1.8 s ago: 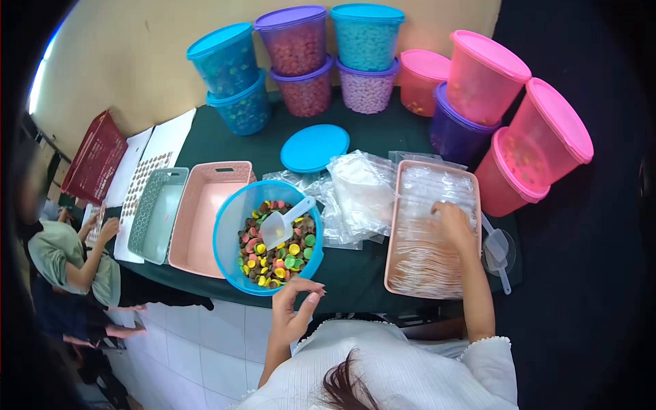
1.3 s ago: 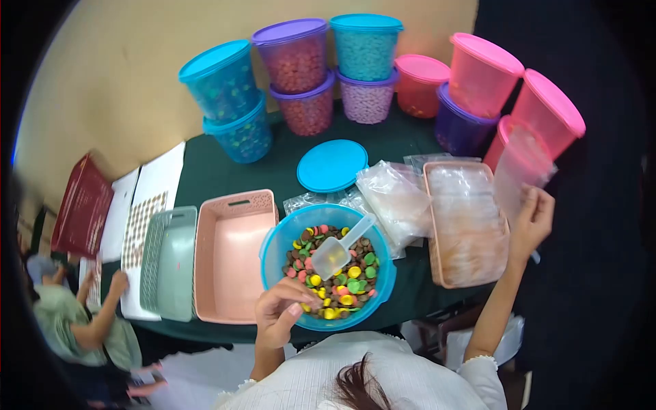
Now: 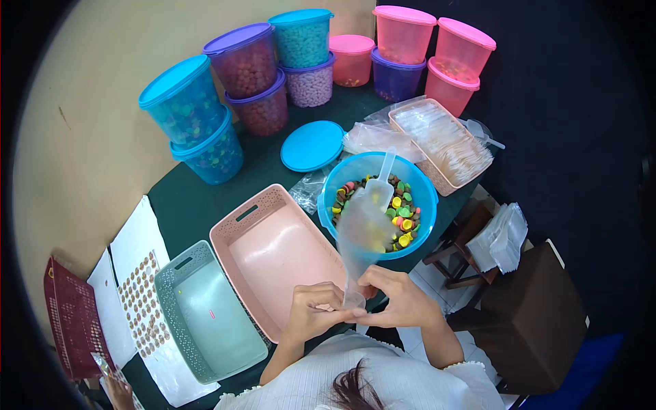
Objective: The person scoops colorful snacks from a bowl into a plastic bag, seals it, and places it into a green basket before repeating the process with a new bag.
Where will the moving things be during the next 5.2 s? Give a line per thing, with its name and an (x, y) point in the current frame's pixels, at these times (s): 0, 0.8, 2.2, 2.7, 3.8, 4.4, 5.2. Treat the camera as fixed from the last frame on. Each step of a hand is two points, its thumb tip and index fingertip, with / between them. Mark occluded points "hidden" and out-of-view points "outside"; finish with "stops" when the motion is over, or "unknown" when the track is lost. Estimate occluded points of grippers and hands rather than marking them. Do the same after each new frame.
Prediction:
translucent plastic scoop: (379, 192) (379, 192) (379, 192) (385, 209) (370, 223) (385, 225) (350, 174)
clear zip plastic bag: (361, 244) (367, 303) (369, 262) (394, 279) (384, 276) (360, 255) hidden
left hand: (357, 310)/(344, 311) (316, 268)/(311, 244) (410, 279)/(367, 218) (420, 289)/(372, 255) (405, 294)/(375, 247) (396, 278)/(330, 224) (389, 233)/(342, 214)
right hand: (352, 318)/(363, 290) (391, 318)/(389, 311) (392, 247)/(370, 238) (399, 198)/(394, 187) (385, 210)/(379, 207) (389, 212)/(400, 206) (392, 199)/(384, 195)

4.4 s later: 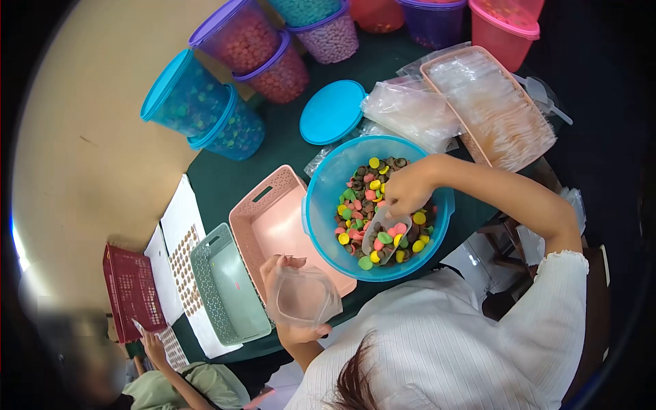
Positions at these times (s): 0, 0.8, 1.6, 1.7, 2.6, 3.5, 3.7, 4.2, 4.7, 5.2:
translucent plastic scoop: (385, 232) (311, 193) hidden hidden (383, 223) (367, 232) (369, 215) (373, 145) (314, 238) (406, 233)
clear zip plastic bag: (304, 297) hidden (317, 278) (322, 280) (350, 310) (294, 325) (237, 332) (305, 226) (322, 272) (355, 309)
left hand: (339, 330)/(282, 255) (363, 263)/(315, 230) (326, 302)/(317, 243) (330, 307)/(318, 245) (368, 334)/(328, 286) (325, 351)/(267, 292) (239, 385)/(185, 286) (346, 254)/(283, 185) (354, 287)/(300, 244) (380, 320)/(340, 281)
right hand: (390, 218)/(411, 207) (350, 238)/(344, 228) (420, 201)/(424, 195) (417, 199)/(421, 193) (385, 209)/(396, 200) (373, 211)/(388, 207) (382, 193)/(401, 191) (410, 104)/(438, 103) (327, 201)/(344, 196) (393, 214)/(403, 201)

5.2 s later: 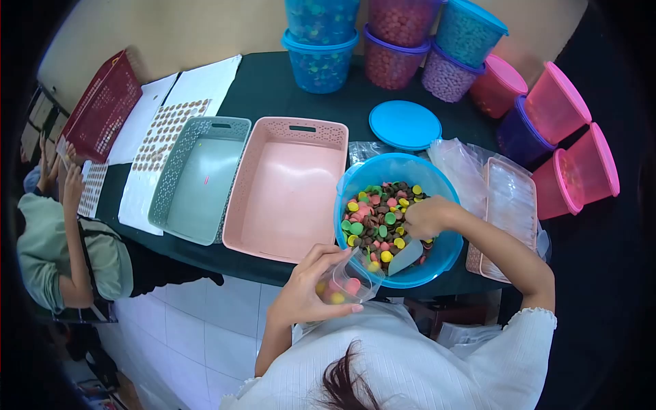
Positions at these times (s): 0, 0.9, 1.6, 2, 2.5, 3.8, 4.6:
translucent plastic scoop: (406, 255) hidden (395, 203) (410, 184) (394, 230) (402, 213) (450, 213)
clear zip plastic bag: (344, 284) hidden (345, 268) (345, 270) (345, 262) (361, 216) (368, 210)
right hand: (411, 234)/(420, 231) (430, 226)/(435, 214) (422, 217)/(414, 197) (430, 196)/(424, 176) (416, 240)/(418, 204) (447, 217)/(446, 175) (470, 234)/(479, 197)

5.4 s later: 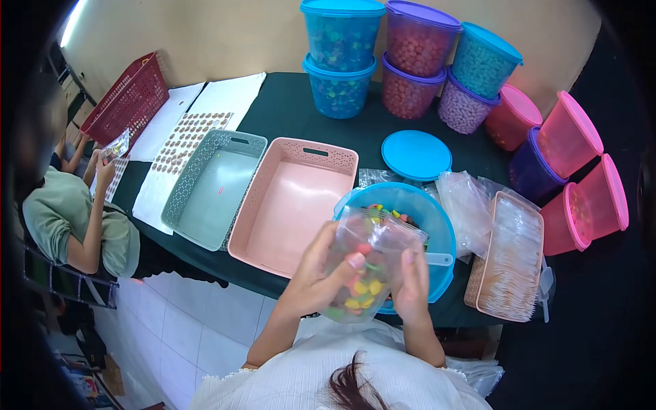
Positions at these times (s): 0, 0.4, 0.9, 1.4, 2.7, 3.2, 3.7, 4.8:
clear zip plastic bag: (367, 266) (360, 284) (354, 286) (301, 299) (183, 217) (229, 191) stops
left hand: (358, 256)/(358, 224) (347, 246)/(353, 240) (344, 270)/(347, 263) (281, 309)/(283, 295) (169, 181)/(177, 186) (210, 179)/(212, 170) (267, 192)/(264, 176) (510, 311)/(513, 301)
right hand: (406, 246)/(393, 226) (392, 251)/(377, 252) (362, 272)/(357, 262) (287, 292)/(288, 276) (197, 211)/(201, 205) (294, 305)/(299, 296) (545, 273)/(542, 267) (511, 289)/(511, 286)

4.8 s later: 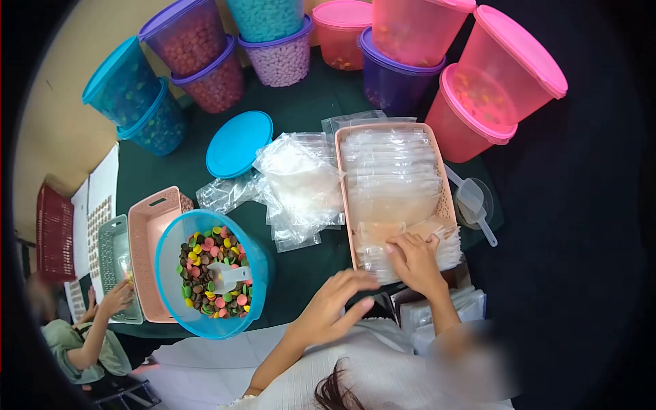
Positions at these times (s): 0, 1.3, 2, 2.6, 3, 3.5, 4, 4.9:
clear zip plastic bag: hidden hidden (392, 195) (490, 141) (298, 320) (181, 352) (119, 292) (143, 293)
left hand: (369, 302)/(374, 284) (394, 237)/(385, 239) (389, 204)/(375, 208) (345, 260)/(346, 243) (241, 335)/(238, 300) (169, 353)/(168, 347) (136, 325)/(133, 326) (124, 277)/(117, 252)
right hand: (391, 250)/(393, 244) (392, 195)/(376, 179) (399, 174)/(395, 167) (502, 136)/(491, 134) (303, 293)/(300, 288) (172, 343)/(166, 332) (146, 341)/(139, 323) (169, 332)/(159, 324)

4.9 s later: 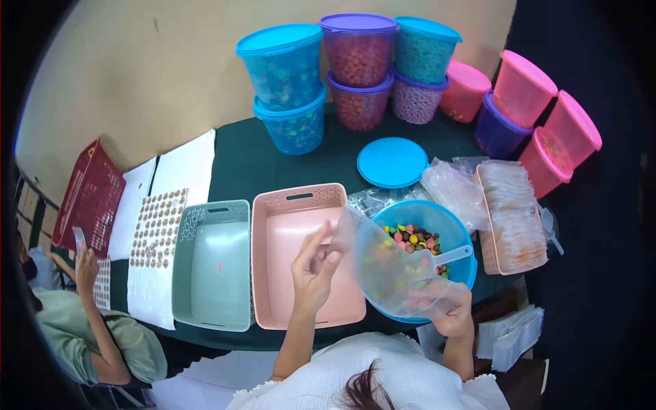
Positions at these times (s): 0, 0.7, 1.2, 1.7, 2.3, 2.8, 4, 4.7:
translucent plastic scoop: (428, 262) (428, 262) (428, 262) (428, 262) (428, 262) (428, 262) (395, 234) (417, 278)
clear zip plastic bag: (390, 266) (380, 260) (374, 270) (384, 271) (380, 286) (382, 286) (368, 310) (374, 305)
left hand: (340, 253)/(326, 222) (329, 247)/(325, 241) (320, 259)/(317, 270) (311, 263)/(318, 266) (313, 269)/(316, 281) (413, 318)/(376, 240) (377, 338)/(377, 281) (390, 335)/(376, 278)
right hand: (417, 308)/(411, 299) (418, 288)/(411, 273) (421, 279)/(412, 271) (430, 263)/(422, 249) (425, 272)/(411, 259) (409, 271)/(395, 255) (422, 236)/(415, 227) (434, 274)/(427, 267)

